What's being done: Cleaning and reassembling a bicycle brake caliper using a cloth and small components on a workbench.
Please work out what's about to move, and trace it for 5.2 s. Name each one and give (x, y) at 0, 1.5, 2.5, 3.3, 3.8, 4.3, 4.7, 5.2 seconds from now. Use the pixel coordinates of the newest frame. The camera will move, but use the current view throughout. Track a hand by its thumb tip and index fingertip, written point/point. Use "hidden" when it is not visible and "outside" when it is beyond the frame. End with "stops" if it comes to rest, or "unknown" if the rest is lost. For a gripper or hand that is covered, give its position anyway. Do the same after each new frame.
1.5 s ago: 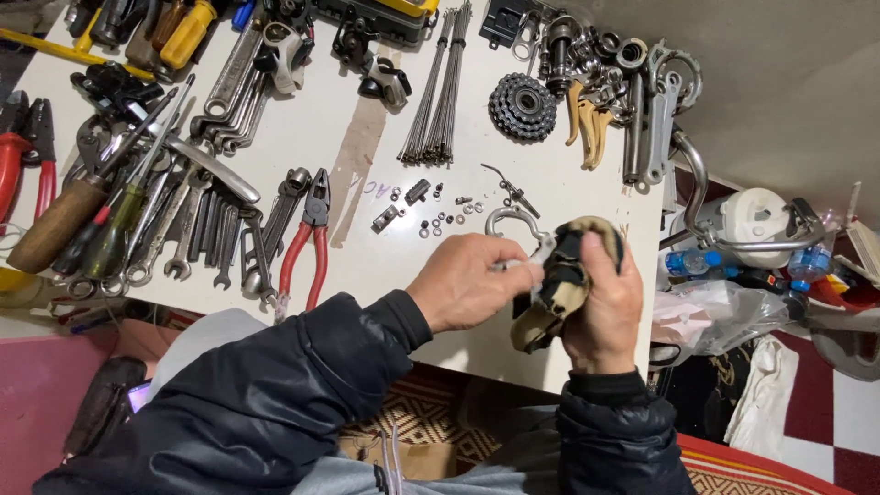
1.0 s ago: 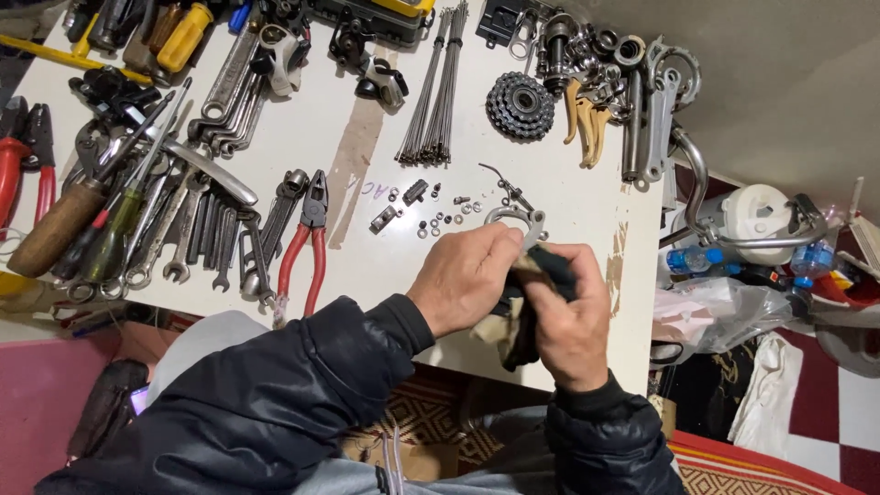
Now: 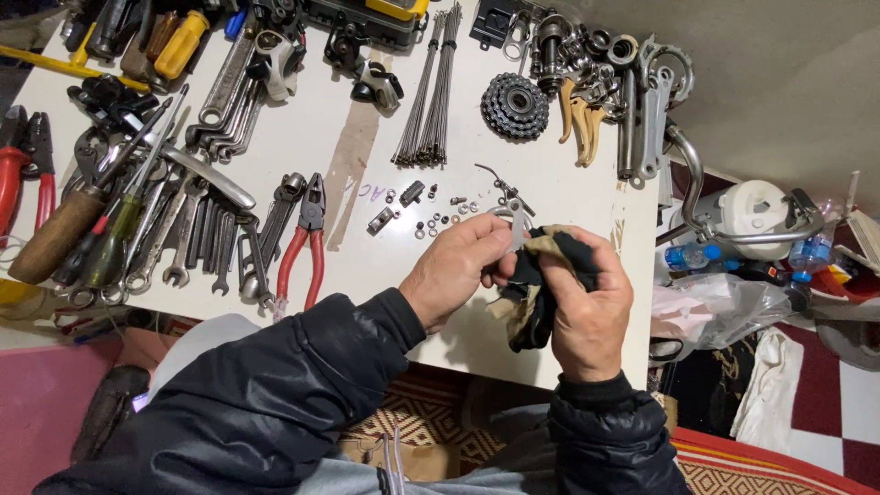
black and tan cloth: (539, 282) (535, 264) (522, 274) (538, 264) (528, 277) (534, 273) (560, 269) (553, 267)
silver brake caliper arm: (517, 231) (504, 240) (506, 241) (493, 285) (490, 292) (504, 265) (515, 242) (519, 249)
left hand: (504, 234)/(517, 247) (504, 228)/(517, 213) (502, 228)/(508, 217) (519, 252)/(528, 238) (511, 256)/(525, 249) (509, 255)/(525, 254) (497, 248)/(514, 235) (500, 253)/(521, 248)
right hand: (542, 255)/(555, 235) (546, 247)/(545, 229) (524, 256)/(512, 243) (540, 239)/(543, 230) (534, 253)/(531, 251) (535, 246)/(537, 246) (572, 240)/(576, 232) (573, 223)/(579, 218)

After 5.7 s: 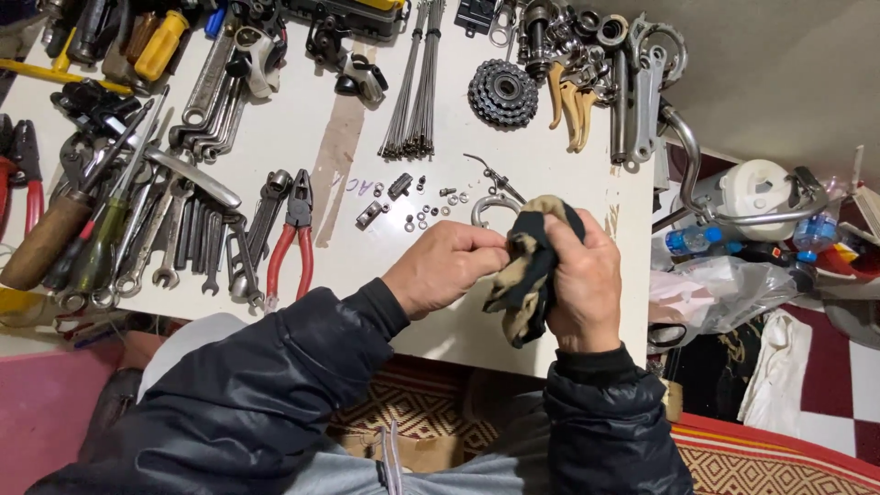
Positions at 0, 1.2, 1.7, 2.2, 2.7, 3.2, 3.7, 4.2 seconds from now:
black and tan cloth: (533, 265) (529, 281) (529, 291) (529, 295) (524, 297) (514, 301) (535, 282) (531, 292)
silver brake caliper arm: hidden hidden (499, 286) (491, 292) (483, 297) (475, 302) (510, 256) (508, 282)
left hand: (499, 259)/(520, 258) (496, 266)/(506, 280) (491, 273)/(502, 287) (495, 274)/(483, 299) (496, 278)/(480, 306) (474, 277)/(460, 302) (496, 253)/(508, 263) (497, 266)/(512, 269)
right hand: (547, 219)/(545, 217) (521, 255)/(518, 248) (528, 271)/(523, 257) (532, 267)/(524, 256) (527, 269)/(520, 259) (510, 289)/(501, 277) (545, 242)/(549, 229) (534, 265)/(535, 242)

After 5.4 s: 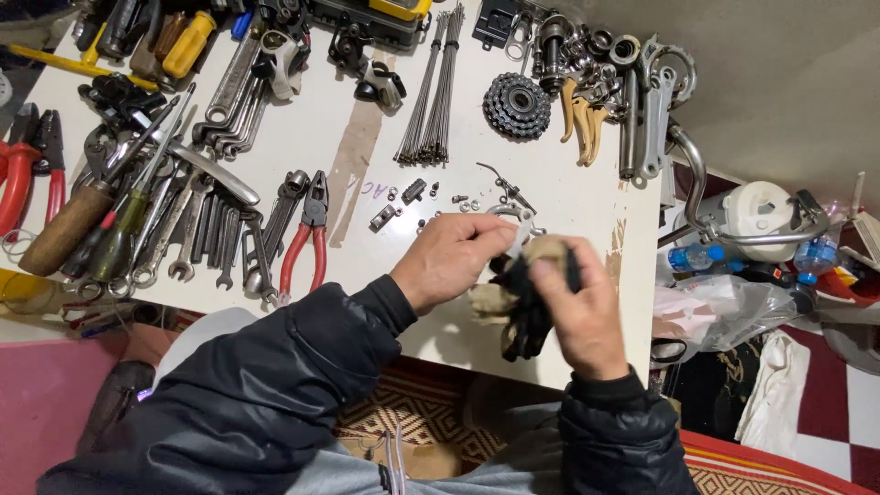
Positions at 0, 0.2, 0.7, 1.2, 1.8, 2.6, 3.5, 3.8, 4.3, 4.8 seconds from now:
black and tan cloth: (527, 294) (524, 302) (552, 298) (540, 303) (532, 288) (529, 280) (510, 268) (528, 287) (549, 278) (525, 287)
silver brake caliper arm: (520, 239) (525, 240) (524, 248) (500, 271) (515, 253) (501, 220) (492, 210) (511, 225) (529, 243) (515, 237)
left hand: (508, 234)/(522, 236) (514, 239)/(526, 232) (511, 240)/(525, 236) (524, 239)/(525, 253) (524, 229)/(515, 244) (502, 218)/(493, 217) (489, 205)/(481, 207) (507, 239)/(500, 211) (524, 237)/(526, 221) (520, 246)/(514, 236)
right hand: (532, 265)/(534, 248) (534, 261)/(536, 253) (561, 256)/(575, 240) (533, 274)/(554, 251) (554, 247)/(557, 228) (539, 261)/(534, 227) (518, 267)/(526, 215) (524, 281)/(539, 238) (585, 256)/(581, 231) (528, 276)/(541, 251)

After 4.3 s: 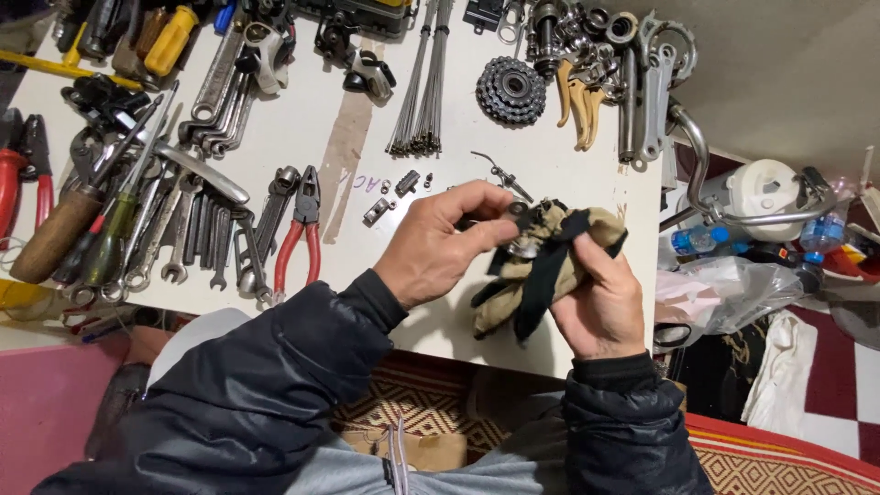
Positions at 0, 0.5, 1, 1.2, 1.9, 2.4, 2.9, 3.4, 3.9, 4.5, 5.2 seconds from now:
black and tan cloth: (545, 267) (520, 276) (536, 262) (529, 261) (532, 261) (528, 258) (547, 250) (558, 255) (533, 256) (536, 254) (568, 253)
silver brake caliper arm: (523, 231) (508, 225) (505, 233) (495, 224) (498, 228) (497, 234) (506, 228) (525, 262) (517, 267) (509, 274) (516, 253)
left hand: (516, 225)/(519, 208) (513, 234)/(507, 224) (512, 237)/(505, 232) (503, 226)/(496, 228) (507, 232)/(497, 230) (507, 241)/(501, 238) (506, 235)/(499, 235) (508, 255)/(509, 264) (521, 259)/(518, 275) (526, 263)/(519, 279) (519, 281)/(526, 247)
right hand: (580, 243)/(576, 217) (522, 265)/(536, 239) (553, 246)/(568, 231) (533, 255)/(539, 231) (542, 244)/(555, 225) (528, 238)/(539, 231) (588, 221)/(579, 214) (573, 224)/(569, 221) (520, 255)/(531, 223) (534, 235)/(535, 224) (580, 222)/(593, 214)

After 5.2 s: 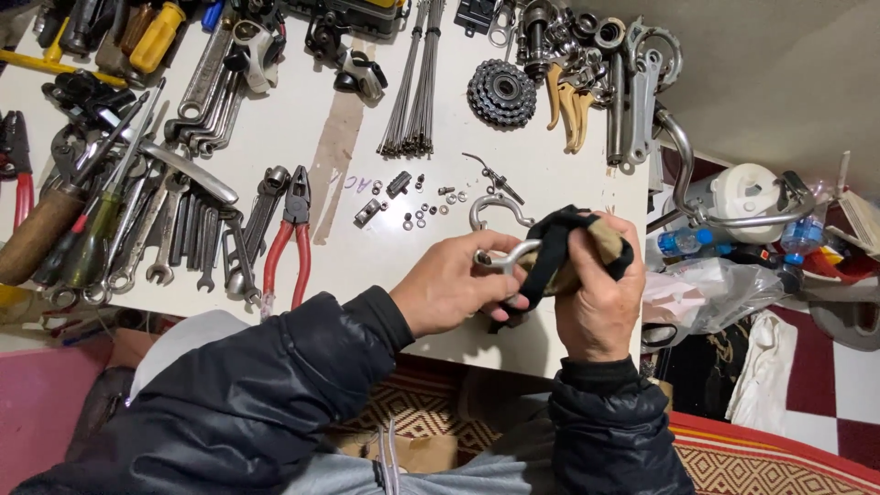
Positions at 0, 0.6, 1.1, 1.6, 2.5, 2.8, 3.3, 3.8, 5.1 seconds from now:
black and tan cloth: (561, 257) (538, 266) (559, 256) (538, 254) (543, 253) (549, 259) (553, 266) stops
silver brake caliper arm: (509, 257) (504, 265) (516, 243) (500, 250) (507, 242) (509, 257) (519, 244) (529, 243) (529, 237)
left hand: (512, 285)/(519, 251) (508, 275)/(522, 257) (504, 272)/(507, 237) (507, 265)/(507, 239) (507, 272)/(513, 242) (510, 271)/(523, 247) (501, 248)/(512, 229) (507, 247)/(515, 234) (509, 244)/(519, 229)
right hand: (573, 226)/(585, 218) (541, 241)/(543, 225) (621, 219)/(592, 207) (548, 237)/(559, 213) (570, 227)/(573, 210) (559, 232)/(568, 219) (626, 232)/(585, 215) (601, 220)/(588, 210) (597, 237)/(577, 221)

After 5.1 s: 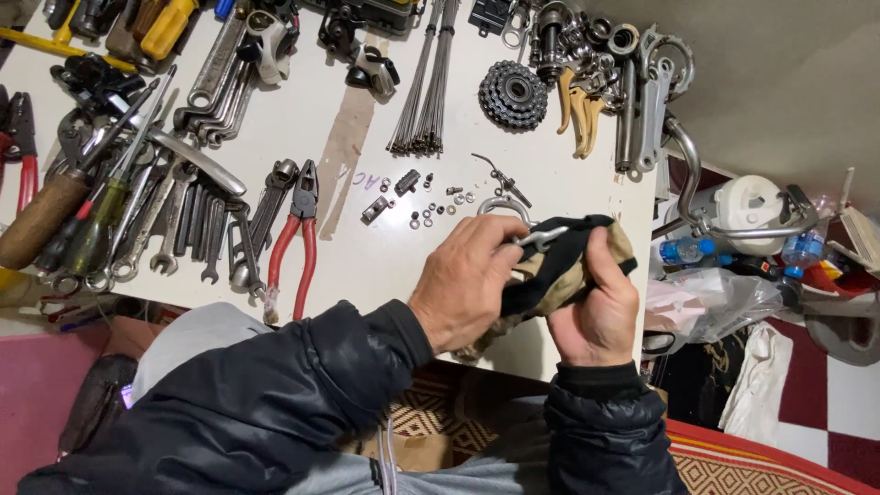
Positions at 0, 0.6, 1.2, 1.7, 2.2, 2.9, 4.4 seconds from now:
black and tan cloth: (557, 272) (551, 283) (552, 284) (560, 271) (523, 243) (533, 264) (542, 278)
silver brake caliper arm: (538, 238) (532, 259) (536, 253) (534, 236) (495, 276) (497, 294) (491, 261)
left hand: (517, 244)/(527, 229) (526, 259)/(537, 250) (520, 251)/(532, 242) (509, 239)/(521, 229) (505, 243)/(517, 249) (512, 259)/(516, 266) (510, 230)/(508, 251)
right hand: (602, 240)/(582, 222) (573, 248)/(568, 231) (594, 236)/(581, 236) (644, 230)/(609, 211) (541, 253)/(557, 204) (568, 240)/(555, 214) (575, 283)/(564, 254)

